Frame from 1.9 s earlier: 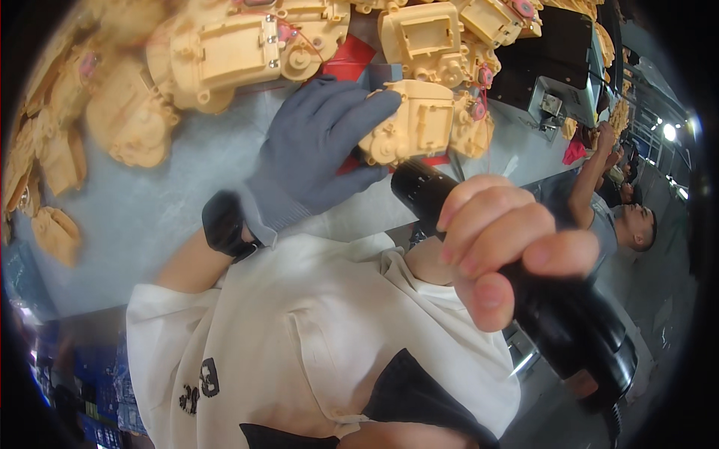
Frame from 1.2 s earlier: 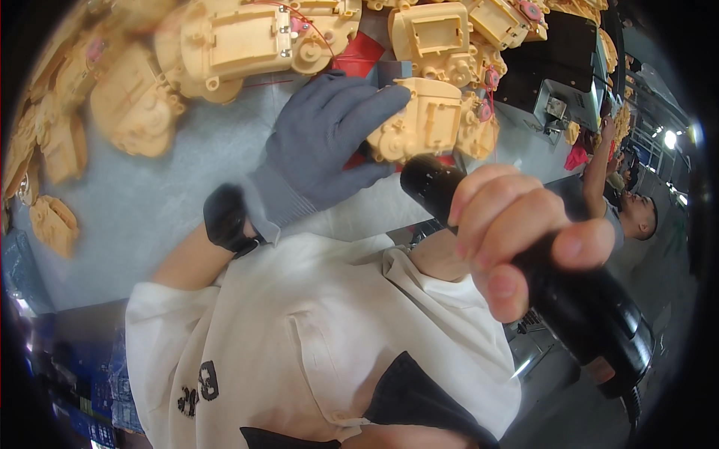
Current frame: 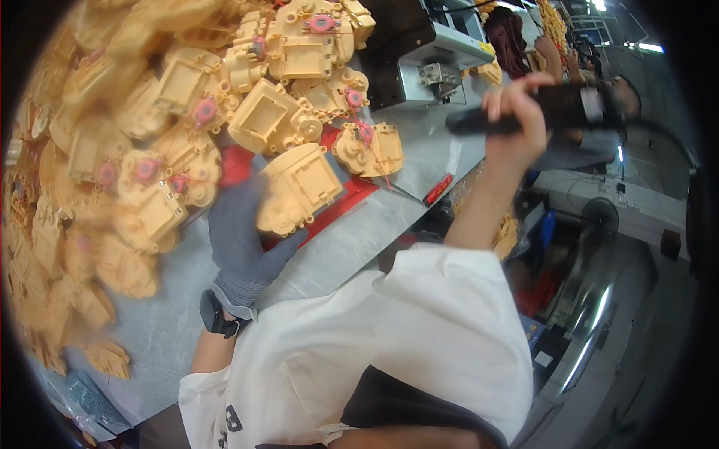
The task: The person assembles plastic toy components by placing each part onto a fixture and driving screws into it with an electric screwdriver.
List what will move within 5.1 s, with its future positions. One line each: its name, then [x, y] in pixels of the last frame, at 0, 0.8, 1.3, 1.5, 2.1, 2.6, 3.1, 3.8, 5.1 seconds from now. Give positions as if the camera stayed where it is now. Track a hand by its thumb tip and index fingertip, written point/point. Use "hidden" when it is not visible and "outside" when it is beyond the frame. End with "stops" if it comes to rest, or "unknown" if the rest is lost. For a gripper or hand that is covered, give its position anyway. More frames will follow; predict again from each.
black electric screwdriver: [545, 109] [357, 172] [319, 175] [312, 176] [283, 180] [481, 243] [402, 163] [502, 184] [539, 103]
yellow plastic toy housing: [298, 189] [296, 191] [299, 191] [299, 190] [296, 187] [298, 219] [180, 433] hidden hidden
yellow plastic toy housing: [108, 358] [108, 358] [108, 358] [108, 358] [108, 358] [108, 358] [108, 358] [111, 357] [292, 187]
left hand: [290, 233]/[262, 177] [299, 233]/[259, 185] [301, 234]/[258, 183] [303, 233]/[261, 183] [302, 240]/[257, 178] [295, 233]/[254, 190] [185, 434]/[178, 435] [107, 354]/[88, 345] [303, 225]/[264, 183]
right hand: [516, 98]/[531, 78] [305, 176]/[377, 87] [353, 224]/[323, 91] [342, 221]/[304, 99] [278, 213]/[274, 119] [506, 256]/[548, 205] [357, 159]/[397, 96] [516, 177]/[525, 158] [531, 72]/[547, 70]

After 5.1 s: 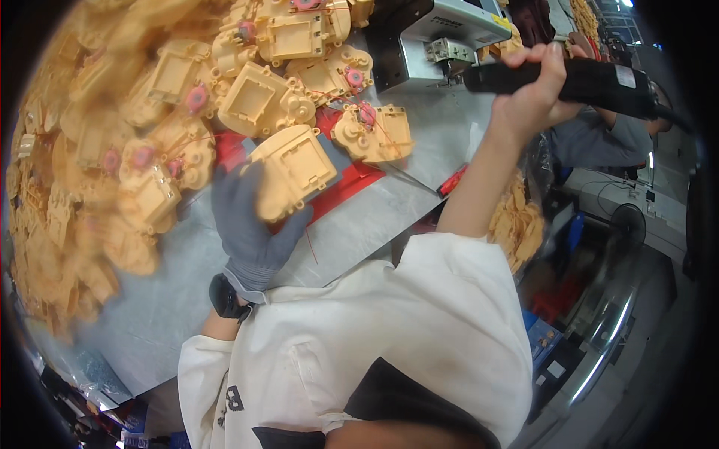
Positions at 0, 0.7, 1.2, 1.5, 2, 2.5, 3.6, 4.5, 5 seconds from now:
black electric screwdriver: [562, 82] [554, 80] [462, 196] [439, 176] [426, 173] [380, 209] [505, 210] [260, 279] [474, 216]
left hand: [301, 210]/[258, 166] [296, 210]/[257, 162] [297, 210]/[259, 158] [299, 212]/[262, 160] [299, 212]/[262, 159] [300, 214]/[265, 160] [296, 213]/[256, 160] [301, 214]/[263, 158] [288, 219]/[255, 170]
right hand: [549, 45]/[569, 44] [538, 53]/[558, 39] [481, 240]/[512, 83] [421, 186]/[458, 47] [395, 182]/[451, 50] [365, 239]/[395, 106] [521, 231]/[559, 124] [264, 310]/[254, 207] [436, 236]/[488, 131]

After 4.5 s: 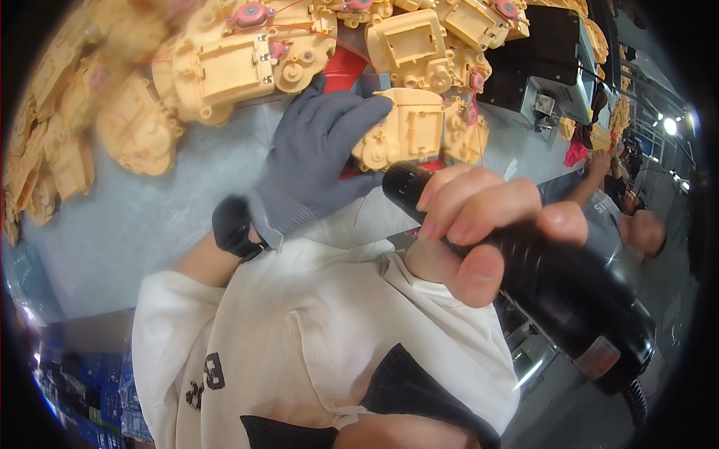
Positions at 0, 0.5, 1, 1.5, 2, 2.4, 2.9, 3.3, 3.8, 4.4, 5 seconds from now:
black electric screwdriver: [528, 260] [579, 253] [617, 168] [618, 200] [594, 194] [606, 179] [601, 209] [602, 204] [590, 155] [574, 132] [534, 289]
left hand: [370, 173]/[386, 103] [360, 173]/[367, 109] [355, 164]/[358, 101] [365, 167]/[372, 102] [364, 166]/[362, 99] [364, 167]/[365, 100] [363, 165]/[365, 97] [368, 164]/[371, 86] [373, 172]/[373, 91] [378, 175]/[376, 96] [375, 140]/[355, 77]
right hand: [476, 286]/[575, 210] [556, 256]/[602, 212] [613, 143]/[625, 145] [623, 176]/[635, 177] [597, 158]/[611, 157] [617, 161]/[623, 169] [601, 186]/[620, 177] [591, 189]/[641, 122] [546, 118]/[608, 58] [535, 97]/[601, 69] [537, 388]/[622, 262]

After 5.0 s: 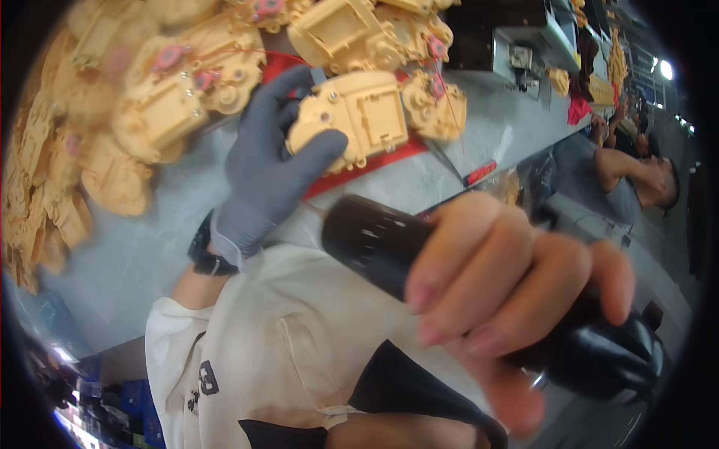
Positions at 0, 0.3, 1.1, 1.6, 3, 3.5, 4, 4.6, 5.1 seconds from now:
black electric screwdriver: [500, 303] [460, 350] hidden hidden hidden [519, 322] [547, 251] [574, 240] [620, 120]
yellow plastic toy housing: [351, 119] [275, 119] [273, 175] [193, 407] hidden hidden hidden hidden hidden
yellow plastic toy housing: [435, 106] [435, 106] [435, 106] [435, 106] [317, 52] [346, 109] [344, 136] [395, 121] [377, 124]
left hand: [327, 141]/[302, 80] [154, 184]/[194, 103] [196, 203]/[259, 174] [127, 298]/[121, 244] [336, 106]/[284, 11] [325, 94]/[334, 55] [315, 169]/[353, 86] [367, 196]/[385, 96] [368, 177]/[367, 96]
right hand: [508, 423]/[631, 261] [605, 361]/[656, 283] unknown

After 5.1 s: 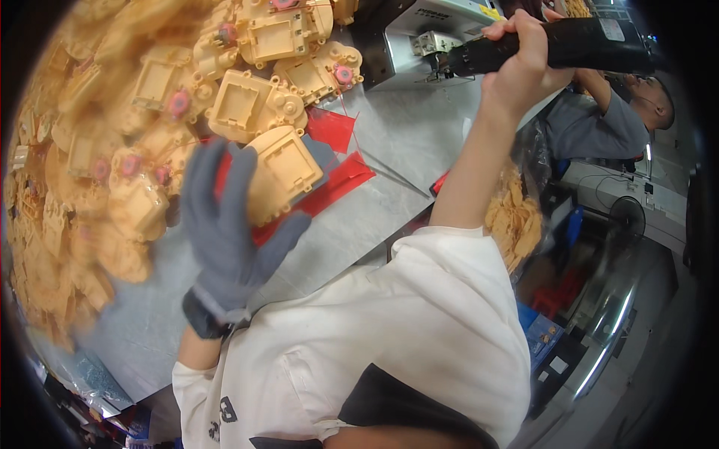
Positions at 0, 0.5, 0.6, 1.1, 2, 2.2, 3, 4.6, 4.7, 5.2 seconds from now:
black electric screwdriver: [550, 47] [575, 94] [575, 65] [506, 227] [379, 216] [359, 217] [586, 128] [232, 296] [234, 294] [297, 295]
left hand: [297, 217]/[253, 154] [288, 210]/[254, 162] [287, 211]/[258, 163] [291, 211]/[260, 163] [290, 215]/[259, 164] [290, 217]/[260, 165] [289, 214]/[251, 162] [285, 211]/[258, 159] stops
right hand: [541, 16]/[554, 14] [572, 69]/[569, 70] [549, 33]/[566, 33] [504, 232]/[571, 135] [347, 232]/[406, 134] [338, 239]/[380, 140] [581, 97]/[582, 84] [246, 296]/[194, 231] [245, 293]/[200, 226] [255, 278]/[238, 194]

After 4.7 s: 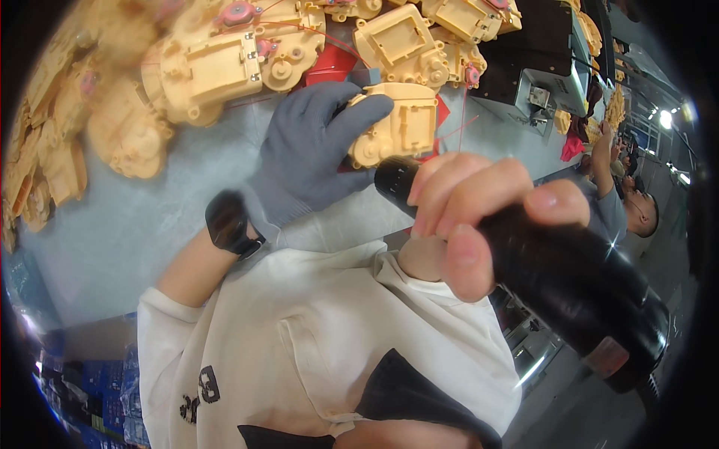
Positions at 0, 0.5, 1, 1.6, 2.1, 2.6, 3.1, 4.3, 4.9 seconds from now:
black electric screwdriver: [526, 258] [543, 267] [618, 205] [606, 205] [589, 77] [569, 104] [566, 183] [534, 165] [531, 325]
yellow plastic toy housing: [393, 125] [398, 123] [390, 122] [387, 118] [388, 123] [385, 123] [389, 120] [369, 139] [414, 211]
left hand: [362, 163]/[384, 101] [360, 161]/[384, 99] [367, 163]/[369, 99] [374, 160]/[371, 74] [370, 164]/[374, 74] [372, 165]/[372, 76] [375, 156]/[369, 78] [325, 178]/[330, 94] [413, 257]/[410, 156]
right hand: [446, 253]/[567, 194] [434, 236]/[556, 177] [621, 175]/[631, 175] [563, 181]/[630, 118] [524, 50]/outside [515, 66]/[559, 21] [551, 154]/[595, 114] [510, 129]/[540, 121] [559, 376]/[599, 341]

